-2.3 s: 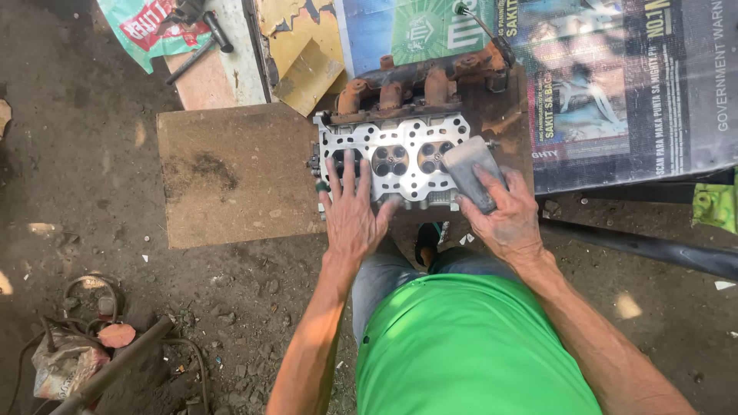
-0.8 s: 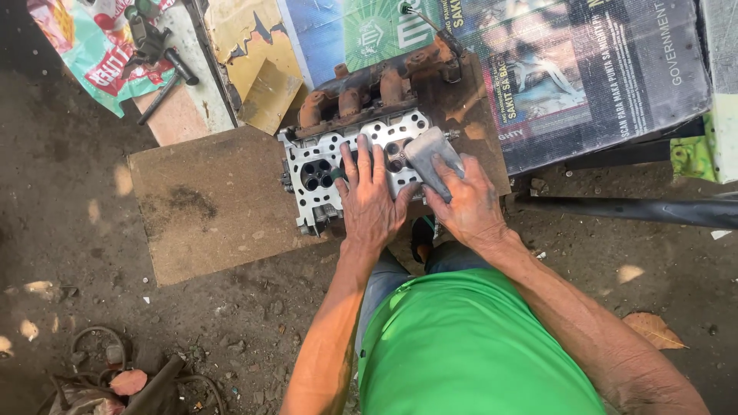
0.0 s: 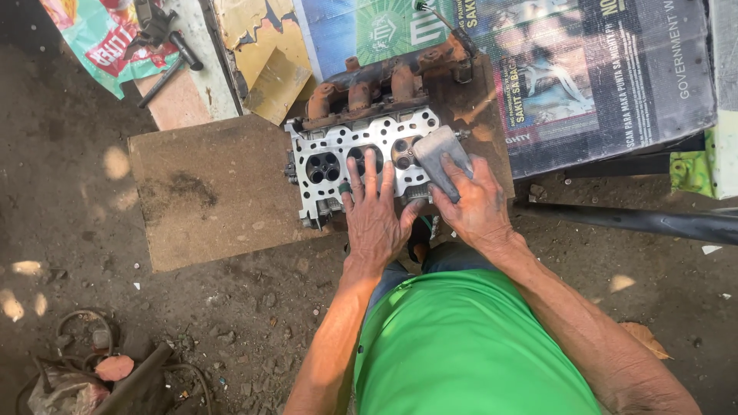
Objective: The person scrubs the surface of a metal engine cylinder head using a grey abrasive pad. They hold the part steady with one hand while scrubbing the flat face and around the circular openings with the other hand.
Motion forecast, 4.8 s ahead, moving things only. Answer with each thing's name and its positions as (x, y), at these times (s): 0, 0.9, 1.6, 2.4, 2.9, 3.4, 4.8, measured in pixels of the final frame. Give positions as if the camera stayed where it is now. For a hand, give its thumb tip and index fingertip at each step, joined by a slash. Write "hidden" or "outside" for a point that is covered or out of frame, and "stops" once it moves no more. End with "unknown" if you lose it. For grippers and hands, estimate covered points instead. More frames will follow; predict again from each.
grey abrasive pad: (443, 160) (441, 161) (440, 160) (440, 161) (441, 160) (440, 161) (386, 139)
left hand: (423, 201)/(388, 164) (369, 236)/(367, 229) (367, 221)/(330, 192) (366, 213)/(328, 186) (358, 208)/(320, 183) (360, 205)/(321, 181) (341, 173)/(321, 182)
right hand: (436, 189)/(445, 157) (432, 189)/(442, 158) (431, 190)/(441, 158) (431, 189)/(442, 158) (430, 188)/(442, 158) (430, 189)/(441, 157) (404, 162)/(387, 139)

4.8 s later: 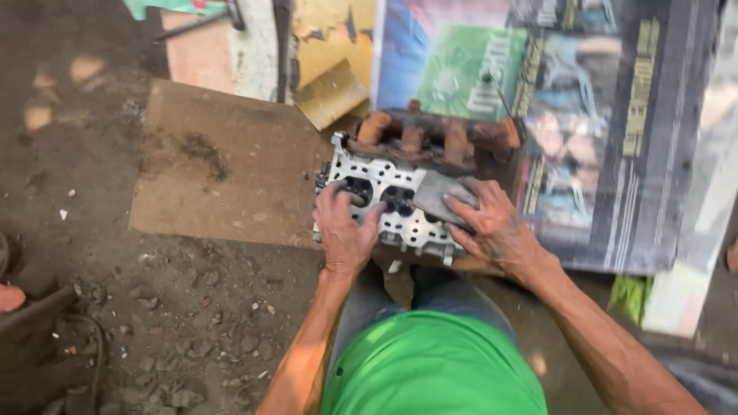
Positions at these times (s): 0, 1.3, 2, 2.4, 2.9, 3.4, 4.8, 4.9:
grey abrasive pad: (443, 197) (424, 194) (349, 173) (342, 167) (442, 195) (413, 193) (435, 200) (444, 199)
left hand: (382, 208)/(360, 208) (314, 188)/(327, 197) (312, 191)/(323, 195) (315, 194)/(318, 200) (317, 199)/(320, 206) (318, 203)/(324, 213) (304, 214)/(318, 213) (306, 214)/(318, 214)
right hand: (451, 223)/(445, 198) (430, 216)/(410, 204) (355, 197)/(343, 187) (341, 187)/(329, 179) (441, 219)/(427, 208) (414, 212)/(398, 204) (436, 225)/(422, 215) (445, 223)/(433, 214)

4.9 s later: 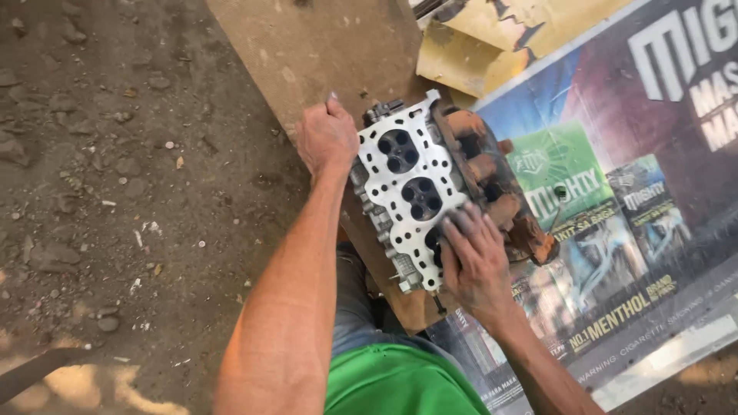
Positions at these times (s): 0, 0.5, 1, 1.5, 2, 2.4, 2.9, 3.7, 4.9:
grey abrasive pad: (462, 222) (453, 214) (403, 108) (422, 152) (465, 233) (395, 104) (409, 121) (392, 93) (415, 135)
left hand: (332, 101)/(337, 117) (332, 104)/(337, 120) (327, 100)/(340, 124) (351, 102)/(349, 120) (350, 95)/(348, 117) (346, 98)/(344, 118) (348, 89)/(346, 110) (347, 97)/(342, 113) (348, 91)/(346, 110)
right hand: (439, 241)/(440, 224) (429, 233)/(427, 213) (383, 121)/(379, 107) (402, 165)/(401, 149) (443, 251)/(440, 233) (380, 122)/(374, 99) (386, 136)/(385, 120) (372, 104)/(370, 85) (394, 149)/(393, 130)

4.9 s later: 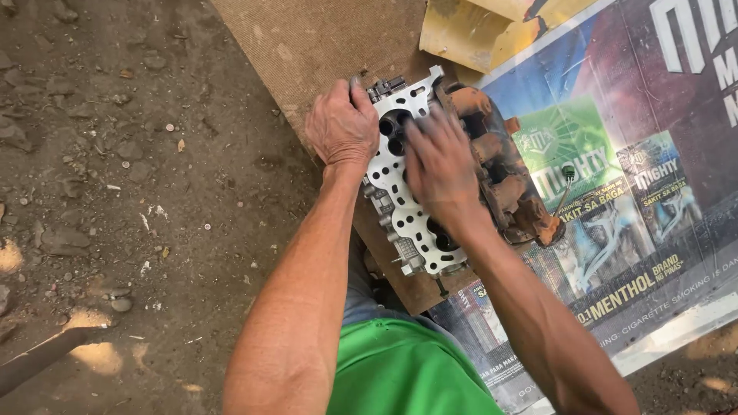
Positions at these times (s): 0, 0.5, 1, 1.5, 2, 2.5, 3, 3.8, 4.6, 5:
grey abrasive pad: (427, 129) (471, 235) (421, 140) (403, 96) (454, 200) (443, 199) (397, 82) (404, 87) (416, 119) (434, 161)
left hand: (357, 83)/(354, 101) (350, 101)/(347, 120) (337, 92)/(340, 106) (333, 94)/(334, 113) (332, 90)/(340, 109) (332, 89)/(337, 111) (330, 86)/(333, 113) (333, 84)/(335, 100) (333, 88)/(331, 106) (332, 90)/(330, 105)
right hand: (404, 144)/(403, 124) (448, 250)/(447, 231) (400, 157)/(398, 138) (382, 110)/(379, 93) (431, 217)/(428, 196) (427, 219)/(421, 193) (374, 92)/(371, 72) (381, 104)/(378, 83) (398, 146)/(393, 121) (414, 183)/(411, 162)

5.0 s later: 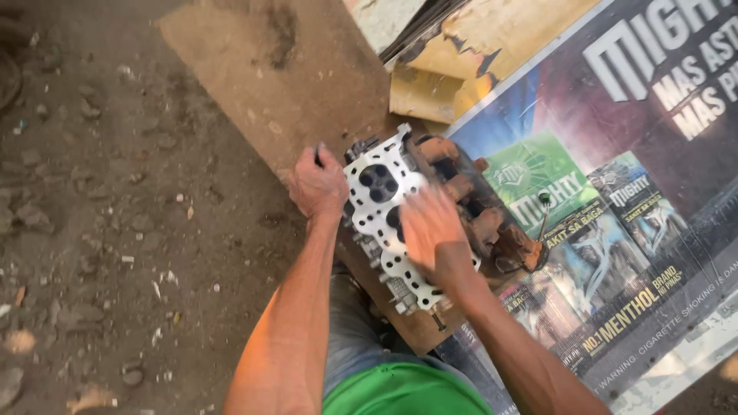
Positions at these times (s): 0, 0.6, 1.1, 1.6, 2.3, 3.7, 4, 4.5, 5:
grey abrasive pad: (418, 199) (451, 254) (411, 200) (374, 141) (389, 163) (414, 196) (375, 144) (399, 177) (454, 262)
right hand: (401, 220)/(396, 203) (434, 273)/(429, 258) (393, 217)/(388, 200) (357, 155)/(355, 144) (370, 178)/(367, 164) (391, 214)/(391, 205) (358, 162)/(353, 146) (380, 189)/(376, 175) (436, 282)/(431, 263)

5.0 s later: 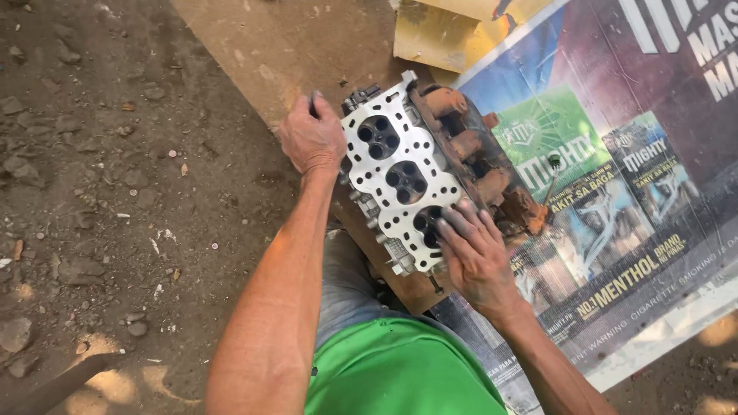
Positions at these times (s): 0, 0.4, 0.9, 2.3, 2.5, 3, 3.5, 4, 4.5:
grey abrasive pad: (460, 221) (373, 71) (424, 167) (445, 206) (383, 107) (448, 215) (392, 117) (388, 114) (448, 212)
right hand: (440, 242)/(436, 222) (353, 88)/(351, 74) (403, 183)/(401, 168) (426, 225)/(422, 206) (365, 127)/(361, 110) (428, 233)/(425, 215) (371, 136)/(369, 116) (367, 134)/(366, 116) (428, 232)/(424, 214)

